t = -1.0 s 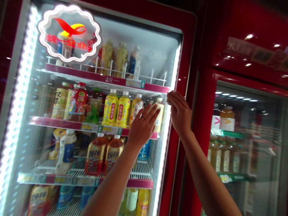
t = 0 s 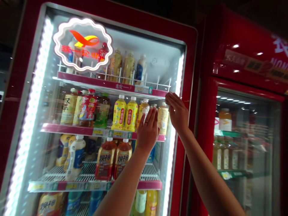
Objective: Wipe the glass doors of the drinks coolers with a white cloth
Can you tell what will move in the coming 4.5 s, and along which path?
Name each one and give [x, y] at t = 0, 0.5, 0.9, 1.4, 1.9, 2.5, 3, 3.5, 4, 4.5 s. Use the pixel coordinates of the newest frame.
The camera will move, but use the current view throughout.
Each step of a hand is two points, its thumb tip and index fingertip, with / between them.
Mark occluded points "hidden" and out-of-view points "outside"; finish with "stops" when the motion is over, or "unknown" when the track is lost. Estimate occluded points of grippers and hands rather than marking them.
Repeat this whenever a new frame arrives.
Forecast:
white cloth: [168, 100] [161, 100] [162, 102] [153, 101] [145, 101] [133, 96] [125, 96] [113, 99] [105, 101] [91, 103]
left hand: [154, 124]/[158, 109] [151, 133]/[155, 119] [137, 132]/[146, 116] [119, 121]/[125, 107] [119, 123]/[125, 108] [115, 122]/[124, 108] [82, 119]/[82, 104] [83, 121]/[80, 105] [76, 123]/[73, 106] [58, 124]/[52, 109]
right hand: [171, 104]/[163, 96] [166, 104]/[158, 95] [164, 106]/[157, 97] [156, 106]/[148, 96] [148, 106]/[141, 98] [136, 100]/[128, 92] [129, 102]/[119, 91] [117, 105]/[109, 94] [109, 107]/[99, 95] [97, 107]/[83, 95]

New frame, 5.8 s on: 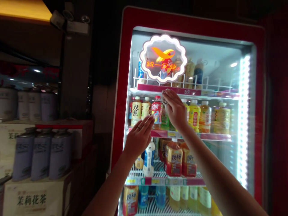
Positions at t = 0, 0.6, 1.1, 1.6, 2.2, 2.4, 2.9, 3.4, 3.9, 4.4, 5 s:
white cloth: [164, 98] [145, 98] [139, 94] [135, 91] [119, 97] [119, 103] [120, 108] [122, 106] [128, 104] [137, 101] [143, 104]
left hand: [147, 131]/[156, 117] [134, 130]/[139, 116] [134, 130]/[139, 116] [134, 131]/[139, 117] [129, 138]/[135, 123] [121, 136]/[116, 120] [125, 140]/[122, 123] [125, 140]/[122, 123] [125, 140]/[123, 123] [124, 141]/[125, 123] [137, 133]/[138, 116]
right hand: [168, 102]/[160, 92] [150, 102]/[140, 93] [143, 98]/[131, 89] [139, 93]/[126, 85] [125, 97]/[111, 92] [124, 104]/[111, 101] [125, 108]/[110, 106] [128, 109]/[112, 103] [134, 106]/[119, 100] [142, 104]/[129, 95] [147, 108]/[136, 98]

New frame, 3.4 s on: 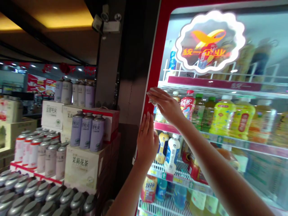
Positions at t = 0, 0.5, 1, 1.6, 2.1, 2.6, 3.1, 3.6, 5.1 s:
white cloth: [152, 98] [159, 96] [169, 93] [175, 97] [185, 95] [196, 95] [203, 107] [210, 113] [233, 120]
left hand: [152, 131]/[152, 114] [151, 132]/[153, 114] [151, 132]/[155, 115] [164, 127]/[169, 109] [171, 129]/[172, 115] [171, 130]/[172, 115] [171, 130]/[170, 114] [175, 132]/[176, 115] [199, 135]/[210, 120]
right hand: [158, 101]/[143, 94] [165, 99]/[150, 91] [173, 97]/[161, 87] [178, 102]/[169, 90] [189, 100]/[180, 87] [198, 102]/[192, 86] [204, 111]/[196, 96] [212, 118]/[205, 103] [237, 124]/[226, 114]

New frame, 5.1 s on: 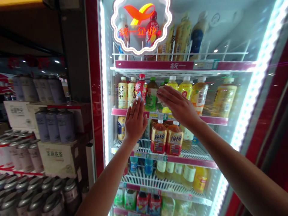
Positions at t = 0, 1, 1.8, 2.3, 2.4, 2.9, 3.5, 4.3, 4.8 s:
white cloth: [161, 98] [166, 88] [182, 89] [188, 92] [189, 89] [190, 98] [194, 101] [205, 91] [201, 90]
left hand: [144, 115]/[143, 100] [167, 116]/[172, 101] [166, 118]/[173, 103] [166, 118]/[173, 104] [166, 118]/[172, 103] [166, 119]/[171, 103] [181, 102]/[197, 90] [189, 97]/[221, 82] [197, 94]/[218, 79]
right hand: [167, 101]/[153, 93] [174, 94]/[161, 84] [187, 95]/[177, 81] [191, 97]/[182, 84] [191, 94]/[182, 79] [194, 104]/[188, 90] [211, 118]/[211, 104] [208, 125]/[219, 113] [214, 124]/[233, 111]

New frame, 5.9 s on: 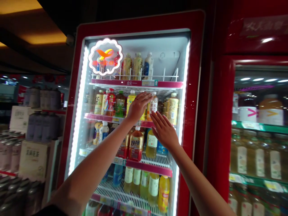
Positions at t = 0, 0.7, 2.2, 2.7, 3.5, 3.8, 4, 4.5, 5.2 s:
white cloth: [148, 99] [148, 97] [174, 99] [178, 98] [183, 105] [190, 102] [189, 110] [187, 115] [178, 108]
left hand: [145, 102]/[156, 95] [146, 100]/[156, 95] [168, 103]/[181, 99] [176, 102]/[187, 98] [180, 109]/[194, 110] [189, 108]/[202, 105] [185, 115]/[196, 113] [182, 120]/[197, 117] [178, 114]/[192, 109]
right hand: [152, 127]/[152, 115] [158, 128]/[154, 116] [177, 127]/[177, 115] [182, 129]/[177, 117] [196, 136]/[185, 124] [197, 136]/[186, 126] [197, 136]/[186, 126] [198, 137]/[187, 126] [181, 144]/[188, 130]

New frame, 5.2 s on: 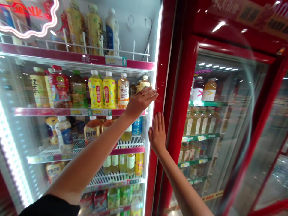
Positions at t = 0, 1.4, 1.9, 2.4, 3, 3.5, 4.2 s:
white cloth: [148, 93] [144, 101] [137, 96] [128, 93] [123, 97] [107, 93] [94, 98]
left hand: [149, 100]/[161, 94] [142, 106]/[152, 102] [136, 101]/[144, 96] [127, 100]/[138, 91] [121, 103]/[131, 96] [107, 100]/[114, 89] [94, 104]/[101, 94]
right hand: [152, 126]/[157, 115] [149, 127]/[157, 116] [133, 124]/[140, 113] [134, 125]/[139, 114] [130, 123]/[139, 112] [113, 122]/[118, 111] [113, 124]/[115, 112]

